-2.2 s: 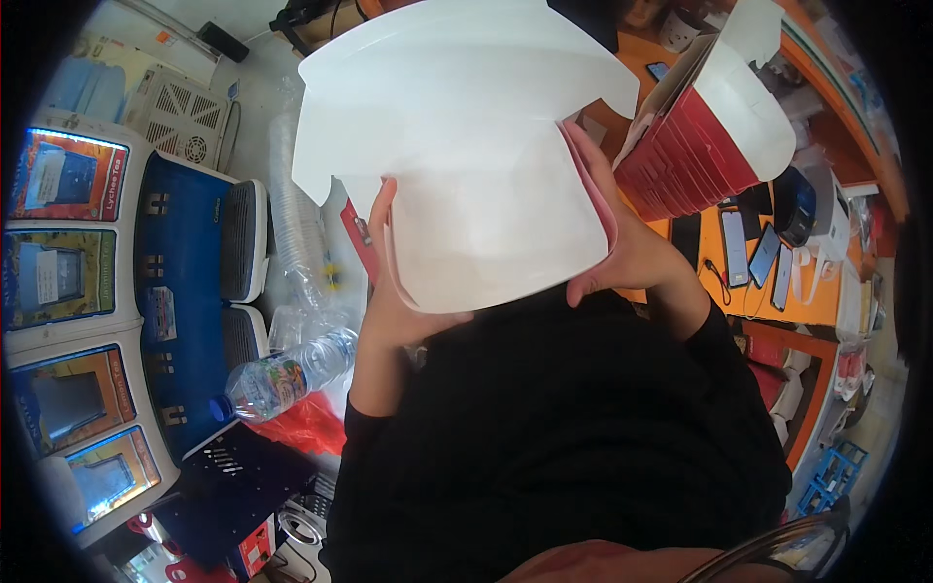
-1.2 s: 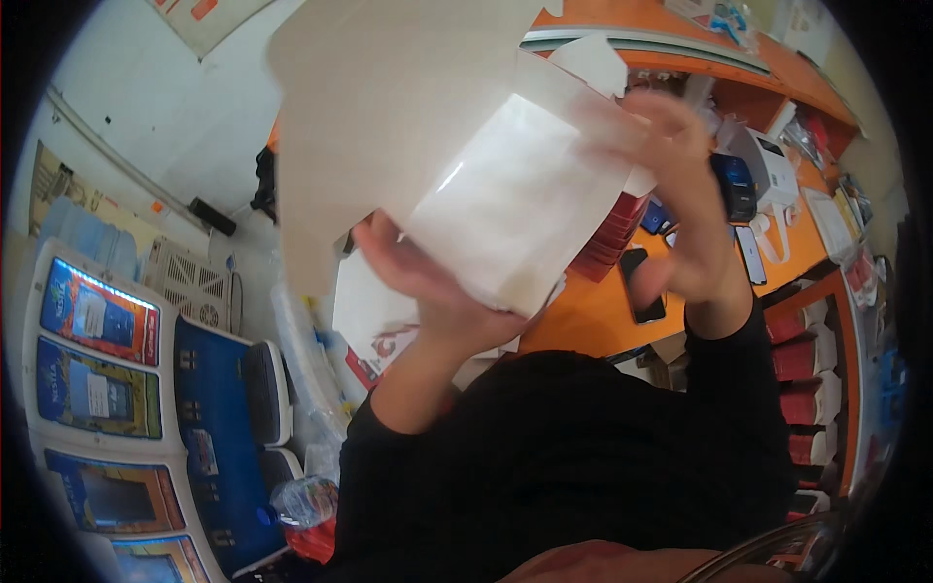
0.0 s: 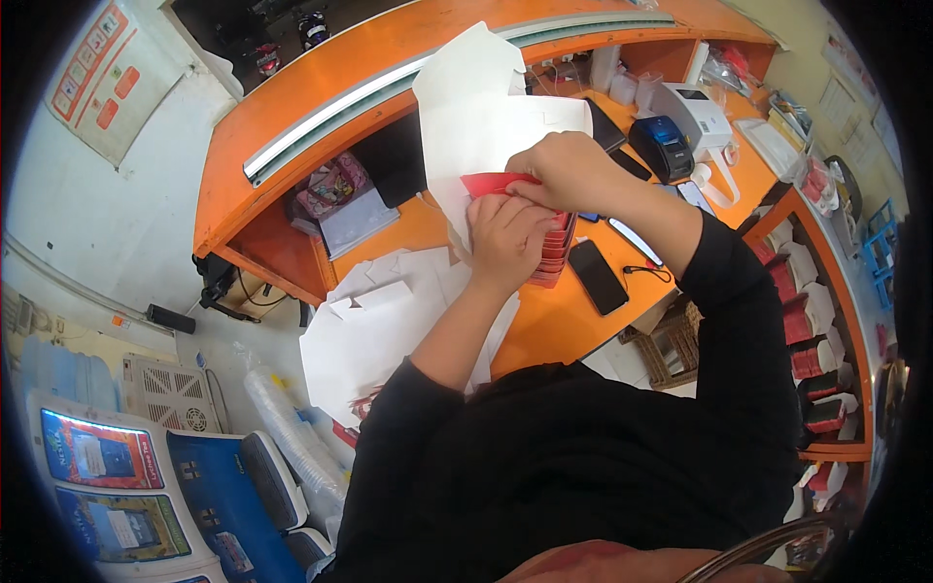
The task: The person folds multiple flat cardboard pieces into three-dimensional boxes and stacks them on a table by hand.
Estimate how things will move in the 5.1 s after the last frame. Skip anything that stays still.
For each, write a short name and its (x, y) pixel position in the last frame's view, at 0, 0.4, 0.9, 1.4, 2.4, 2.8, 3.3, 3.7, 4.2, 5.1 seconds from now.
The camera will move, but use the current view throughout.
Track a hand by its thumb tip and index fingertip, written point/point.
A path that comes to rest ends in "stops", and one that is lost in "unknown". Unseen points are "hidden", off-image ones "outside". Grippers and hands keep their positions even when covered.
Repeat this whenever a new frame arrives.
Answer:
red and white cardboard food box: (376, 335) (376, 335) (376, 335) (372, 350) (370, 365) (369, 388) (366, 393) (326, 398) (379, 372) (404, 410)
left hand: (550, 221)/(546, 215) (536, 218)/(543, 215) (454, 409)/(445, 410) (440, 389)/(422, 374) (373, 383)/(384, 380) (385, 392)/(394, 386) (355, 415)/(352, 390) (366, 396)/(382, 381) (428, 416)/(427, 403) (443, 419)/(454, 400)
right hand: (519, 189)/(526, 178) (510, 206)/(524, 193) (410, 363)/(406, 352) (403, 355)/(405, 352) (398, 348)/(396, 339) (400, 380)/(391, 379) (404, 309)/(371, 317) (417, 397)/(380, 378) (417, 343)/(394, 317) (449, 397)/(445, 396)

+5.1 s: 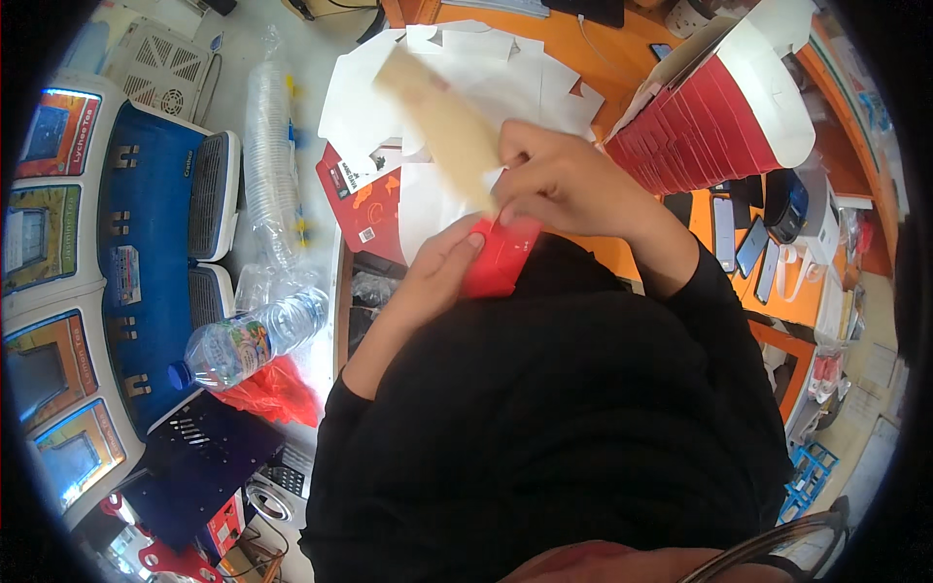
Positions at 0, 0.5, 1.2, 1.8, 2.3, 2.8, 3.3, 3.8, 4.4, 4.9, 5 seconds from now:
red and white cardboard food box: (459, 189) (474, 191) (444, 162) (481, 199) (488, 205) (464, 154) (472, 69) hidden hidden (782, 63) (783, 64)
left hand: (476, 232)/(497, 219) (490, 237)/(510, 229) (497, 215)/(504, 206) (401, 201)/(398, 206) (434, 214)/(433, 215) (457, 296)/(348, 153) (438, 260)/(264, 134) unknown
right hand: (511, 213)/(511, 209) (524, 210)/(524, 207) (492, 187)/(517, 127) (550, 203)/(540, 126) (537, 214)/(534, 145) (543, 139)/(523, 121) (597, 211)/(580, 37) unknown

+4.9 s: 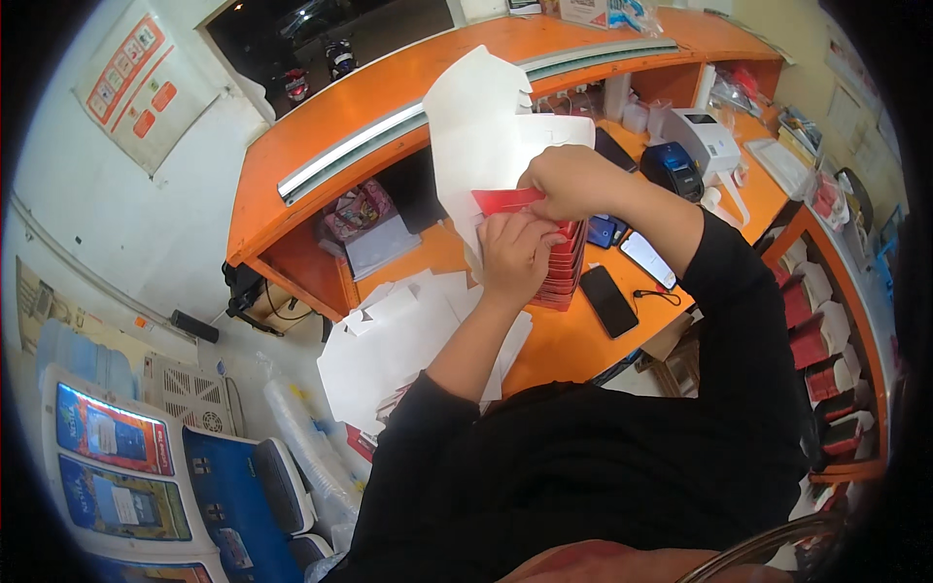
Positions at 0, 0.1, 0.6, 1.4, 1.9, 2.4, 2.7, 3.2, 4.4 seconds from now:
red and white cardboard food box: (510, 153) (510, 155) (511, 159) (490, 147) stops
red and white cardboard food box: (386, 350) (386, 350) (386, 350) (392, 348) (390, 354) (388, 346) (396, 364) (401, 384) (362, 399)
left hand: (556, 235)/(552, 230) (556, 237)/(555, 235) (546, 250)/(549, 242) (461, 412)/(456, 410) (449, 398)/(442, 385) (445, 398)/(434, 382) (406, 406)/(392, 396) (386, 412)/(391, 409) (288, 426)/(302, 399)
right hand: (538, 211)/(538, 198) (533, 212)/(539, 202) (503, 242)/(513, 207) (429, 383)/(413, 373) (426, 384)/(428, 377) (411, 365)/(413, 365) (425, 393)/(416, 387) (399, 396)/(406, 383) (392, 480)/(366, 464)

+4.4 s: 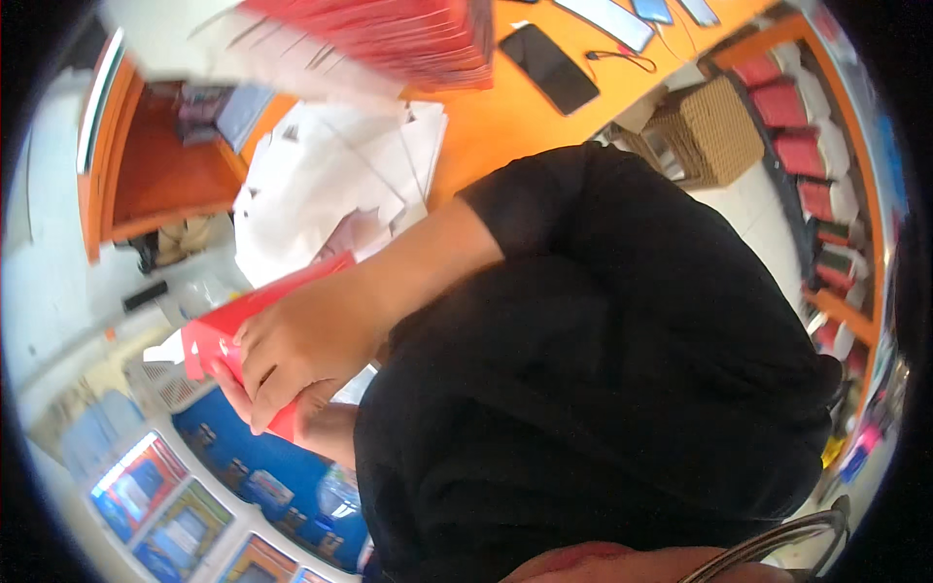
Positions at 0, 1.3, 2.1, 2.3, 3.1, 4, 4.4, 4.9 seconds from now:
red and white cardboard food box: (255, 321) (285, 255) (296, 263) (278, 277) (308, 295) (281, 298) (291, 299) (305, 289)
left hand: (211, 393)/(212, 348) (311, 298)/(294, 287) (315, 295)/(304, 283) (314, 300)/(304, 287) (313, 289)/(309, 275) (235, 321)/(229, 319) (270, 328)/(285, 333) (320, 303)/(324, 304)
right hand: (307, 428)/(272, 425) (280, 256)/(260, 238) (282, 273)/(268, 262) (279, 281)/(261, 271) (339, 292)/(323, 296) (318, 274)/(291, 215) (353, 279)/(329, 220) (350, 269)/(344, 209)

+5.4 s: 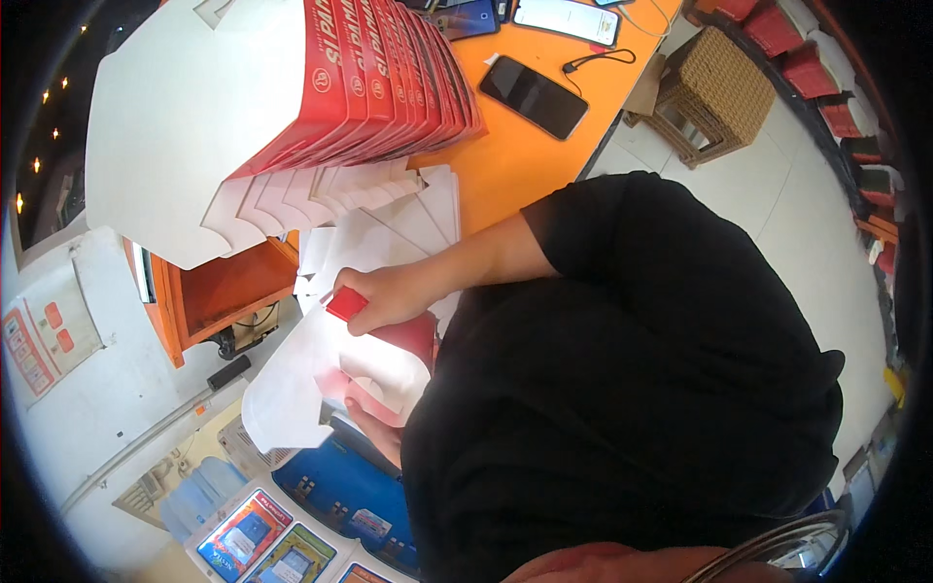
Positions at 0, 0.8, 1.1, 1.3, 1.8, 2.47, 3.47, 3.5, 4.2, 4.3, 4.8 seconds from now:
red and white cardboard food box: (357, 364) (310, 359) (296, 372) (296, 380) (259, 425) (70, 163) (203, 98) (205, 97) (218, 127) stops
red and white cardboard food box: (343, 251) (343, 251) (343, 251) (343, 251) (343, 251) (343, 251) (343, 251) (343, 251) (343, 251) (343, 251) (364, 282)
left hand: (350, 406)/(359, 384) (338, 408)/(337, 384) (336, 407)/(326, 391) (334, 398)/(326, 384) (315, 387)/(295, 376) (327, 129)/(299, 122) (324, 137)/(327, 113) (323, 137)/(326, 114) (421, 261)/(408, 270) (440, 291)/(429, 300) (444, 324)/(435, 327)
right hand: (356, 336)/(347, 295) (367, 400)/(356, 394) (333, 410)/(322, 403) (323, 417)/(307, 410) (320, 458)/(306, 433) (77, 240)/(85, 183) (244, 142)/(269, 107) (243, 144)/(270, 107) (373, 336)/(355, 328) (410, 316)/(401, 307) (407, 285)/(410, 277)

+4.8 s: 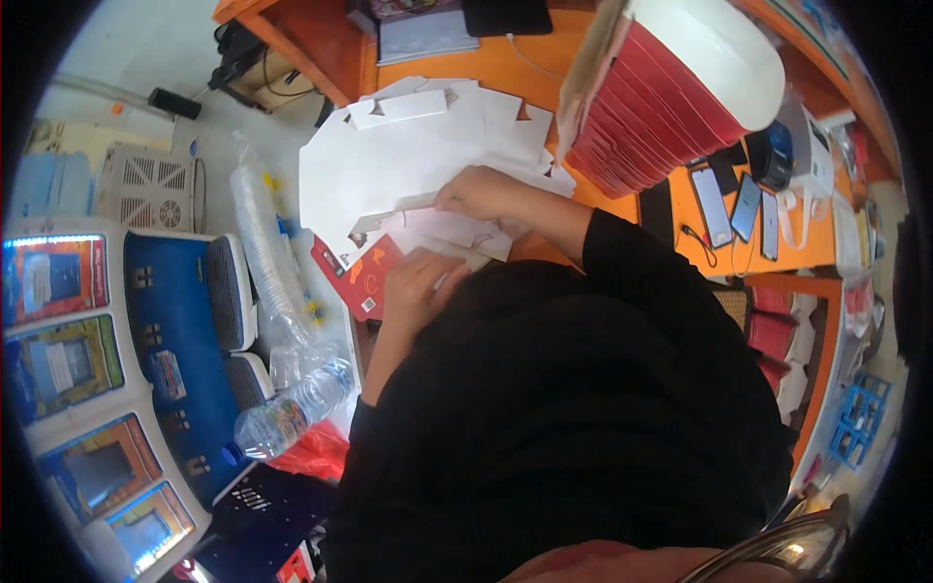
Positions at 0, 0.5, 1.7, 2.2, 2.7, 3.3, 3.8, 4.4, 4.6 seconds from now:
red and white cardboard food box: (397, 163) (394, 170) (367, 190) (372, 197) (371, 193) (378, 213) (352, 193) (362, 197) (364, 195)
left hand: (462, 270)/(456, 264) (439, 236)/(433, 225) (391, 229)/(400, 212) (389, 255)/(397, 263) (389, 255)/(386, 249) (391, 240)/(401, 236) (390, 278)/(395, 277) (310, 158)/(338, 166) (329, 153)/(346, 156)
right hand: (444, 207)/(445, 204) (435, 216)/(447, 213) (420, 245)/(413, 238) (423, 172)/(417, 167) (445, 256)/(431, 236) (427, 216)/(421, 218) (461, 97)/(460, 54) (425, 182)/(424, 135) (433, 184)/(428, 133)

